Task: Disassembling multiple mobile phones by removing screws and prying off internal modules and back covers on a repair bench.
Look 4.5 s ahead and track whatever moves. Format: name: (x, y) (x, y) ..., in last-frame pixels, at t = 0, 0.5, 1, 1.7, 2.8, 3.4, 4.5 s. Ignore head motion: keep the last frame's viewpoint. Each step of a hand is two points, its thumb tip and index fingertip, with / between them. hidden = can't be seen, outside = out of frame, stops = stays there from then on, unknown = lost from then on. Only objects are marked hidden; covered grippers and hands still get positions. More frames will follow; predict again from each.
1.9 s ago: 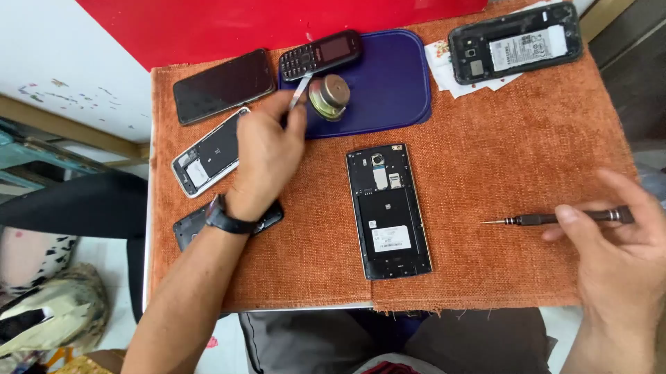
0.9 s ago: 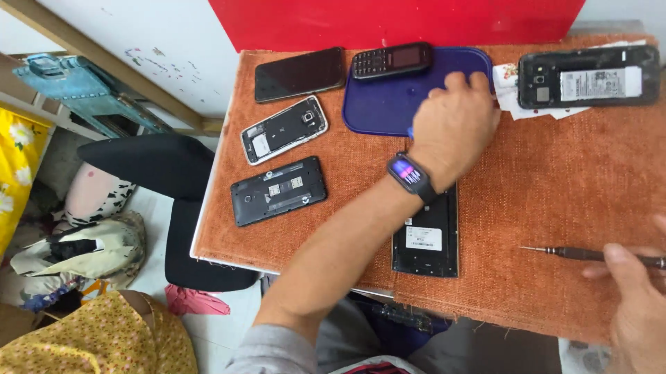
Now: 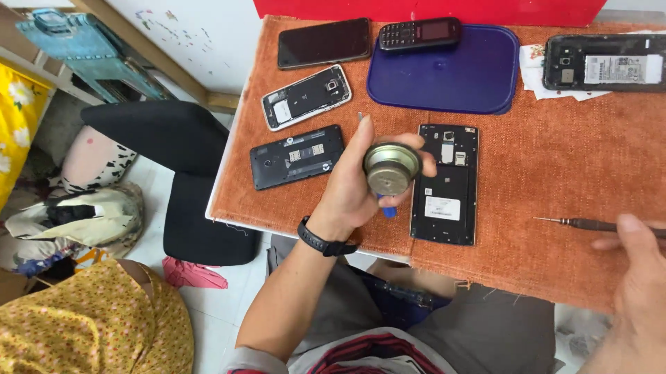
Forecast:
black precision screwdriver: (608, 226) (616, 225) (617, 226) (608, 229) (607, 234) (605, 236) (608, 240)
blue-handled screwdriver: (386, 199) (373, 183) (374, 178) (376, 141) (455, 70) (425, 81) (425, 81)
round metal speaker magnet: (391, 169) (391, 155) (386, 146) (400, 115) (483, 83) stops
left hand: (369, 121)/(422, 146) (366, 116)/(405, 135) (360, 108)/(407, 119) (395, 80)/(422, 93) (442, 75)/(454, 74) (444, 98)/(455, 52) (408, 54)/(436, 10)
right hand: (627, 217)/(632, 219) (635, 217)/(641, 218) (636, 217)/(636, 218) (619, 218)/(663, 195) (615, 224)/(658, 199) (615, 225)/(655, 202) (618, 230)/(660, 205)

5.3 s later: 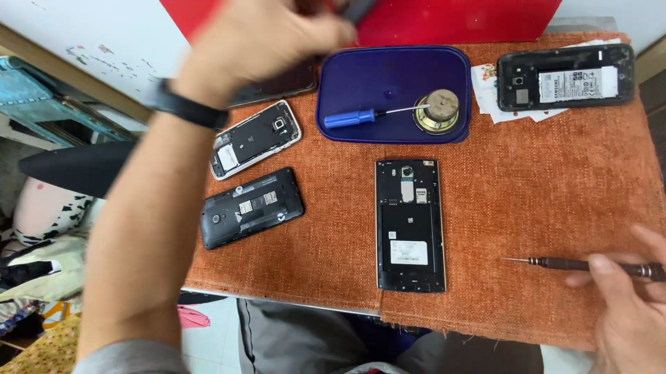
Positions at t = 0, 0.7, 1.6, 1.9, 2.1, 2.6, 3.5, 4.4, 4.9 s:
black precision screwdriver: (586, 266) (592, 256) (600, 230) (598, 233) (600, 236) (656, 200) (618, 215) hidden hidden
black keypad phone: (354, 10) (368, 65) stops
large black backless phone with white label: (410, 225) (410, 225) (410, 225) (407, 212) (406, 209) (467, 228) (540, 184) stops
dark backless phone with two SIM slots: (252, 208) (252, 208) (252, 208) (252, 208) (252, 208) (252, 208) (252, 208) (231, 214) (227, 202)
left hand: (349, 34)/(332, 23) (295, 130)/(287, 74) (321, 274)/(299, 253) (453, 266)/(418, 204) (425, 268)/(411, 203) (460, 296)/(483, 209) (289, 240)/(279, 207) (216, 247)/(218, 190) (237, 167)/(237, 115)
right hand: (599, 257)/(635, 227) (603, 245)/(648, 215) (618, 227)/outside (617, 230)/outside (619, 229)/outside (656, 227)/(662, 211) outside/(653, 219) unknown

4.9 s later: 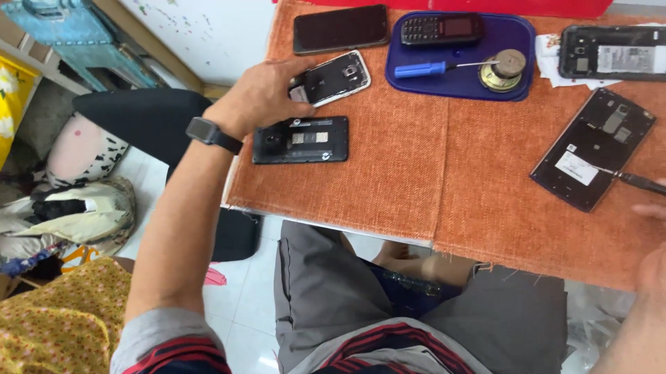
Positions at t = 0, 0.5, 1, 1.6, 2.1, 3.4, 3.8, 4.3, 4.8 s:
black precision screwdriver: hidden (649, 190) (651, 195) (650, 198) (629, 199) outside outside outside (661, 186)
dark backless phone with two SIM slots: (301, 140) (301, 140) (304, 116) (298, 117) stops
white-rimmed backless phone: (327, 81) (320, 70) (325, 72) stops
smartphone with teal-blue gradient back: (340, 29) (340, 29) (340, 29) (372, 30) outside (420, 110) (419, 115) (410, 118) (382, 150)
left hand: (310, 110)/(318, 61) (290, 90)/(313, 58) (288, 142)/(315, 109) (376, 49)/(375, 23) outside (382, 81)/(391, 57) (382, 87)/(391, 58) (398, 110)/(399, 70) (357, 169)/(356, 145)

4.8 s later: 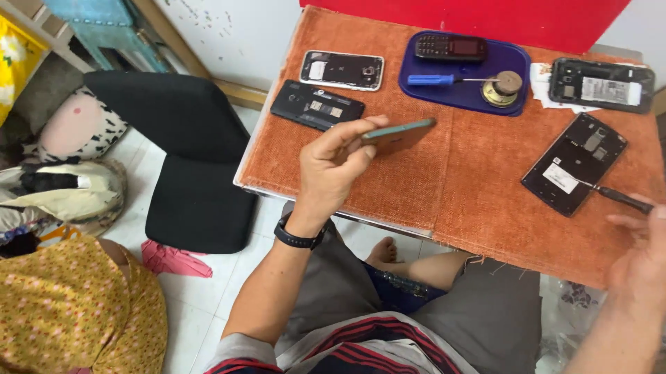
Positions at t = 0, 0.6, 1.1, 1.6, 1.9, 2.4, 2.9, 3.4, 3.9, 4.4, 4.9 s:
black precision screwdriver: (626, 199) (626, 200) (637, 205) (644, 206) (634, 213) (622, 223) (635, 221) (653, 234) (620, 261) (500, 225) (457, 220)
black keypad phone: (451, 48) (451, 48) (451, 48) (451, 48) (451, 48) (451, 48) (462, 47) (439, 5) (424, 169) (411, 167) (412, 179)
smartphone with teal-blue gradient back: (395, 137) (384, 120) (446, 166) (442, 180) (378, 45) (354, 33) (349, 33) (349, 33) (349, 33) hidden hidden
left hand: (374, 149)/(377, 126) (363, 133)/(350, 103) (469, 187)/(467, 196) (432, 193)/(482, 163) (377, 68)/(412, 16) (355, 44)/(378, 16) (449, 54)/(482, 35) (454, 4)/outside (411, 153)/(442, 147) (412, 167)/(418, 147) (415, 169)/(423, 170)
right hand: (658, 208)/(647, 196) (657, 208)/(651, 196) outside outside outside outside/(665, 219) outside/(657, 222) outside outside (476, 202)/(490, 174) (422, 221)/(425, 238)

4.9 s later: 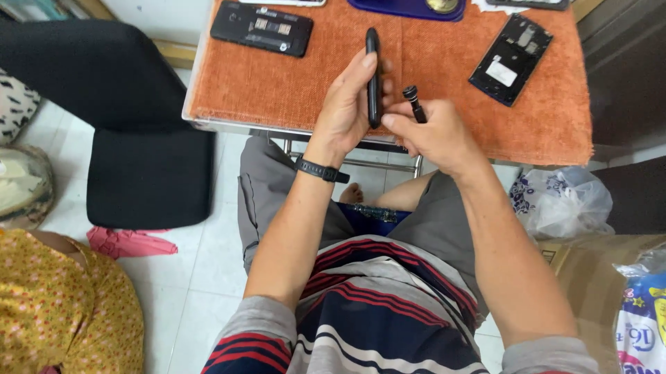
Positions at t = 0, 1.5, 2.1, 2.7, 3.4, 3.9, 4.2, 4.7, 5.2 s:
black precision screwdriver: (418, 110) (417, 127) (423, 124) (423, 124) (424, 121) (417, 113) (416, 115) (428, 110) (448, 96)
black keypad phone: (373, 78) (395, 86) (379, 78) (380, 84) (388, 86) (389, 86) (393, 86) (400, 83) (413, 83)
left hand: (375, 58)/(382, 63) (410, 74)/(393, 42) (384, 56)/(382, 36) (380, 65)/(384, 35) (394, 69)/(395, 37) (398, 69)/(392, 39) (404, 69)/(395, 42) (415, 63)/(399, 40) (424, 91)/(414, 46)
right hand: (386, 119)/(391, 135) (395, 134)/(395, 146) (384, 126)/(380, 120) (381, 129)/(383, 121) (382, 129)/(383, 125) (384, 129)/(388, 122) (385, 129)/(394, 113) (401, 123)/(405, 103) (413, 102)/(418, 103)

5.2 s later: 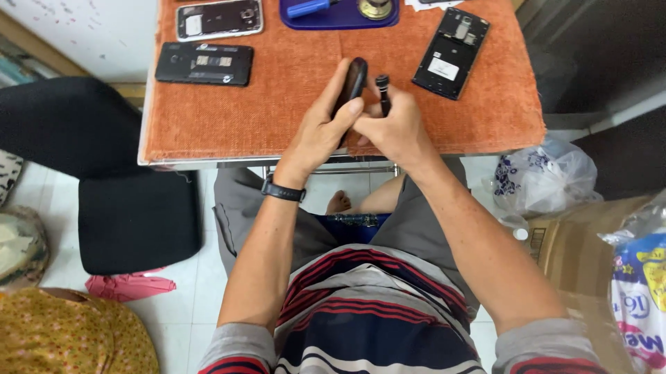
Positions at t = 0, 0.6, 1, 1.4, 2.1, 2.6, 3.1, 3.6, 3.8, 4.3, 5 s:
black precision screwdriver: (385, 103) (396, 95) (405, 94) (400, 98) (393, 94) (365, 109) (360, 119) (356, 122) (359, 115) (351, 115) (354, 113)
black keypad phone: (350, 96) (353, 102) (359, 95) (356, 94) (346, 85) (317, 81) (317, 79) (323, 80) stops
left hand: (359, 103)/(346, 59) (367, 130)/(355, 72) (373, 128)/(368, 67) (367, 119)/(366, 64) (358, 105)/(353, 57) (316, 64)/(310, 40) (321, 63)/(303, 40) (331, 60)/(329, 55) (331, 57)/(311, 47) (328, 54)/(330, 54) (326, 48)/(324, 61)
right hand: (352, 115)/(358, 114) (369, 106)/(363, 69) (379, 105)/(375, 69) (374, 100)/(373, 64) (361, 95)/(367, 58) (330, 126)/(326, 93) (333, 121)/(330, 109) (346, 115)/(340, 111) (347, 110)/(354, 122) (345, 111)/(341, 102) (343, 113)/(332, 105)

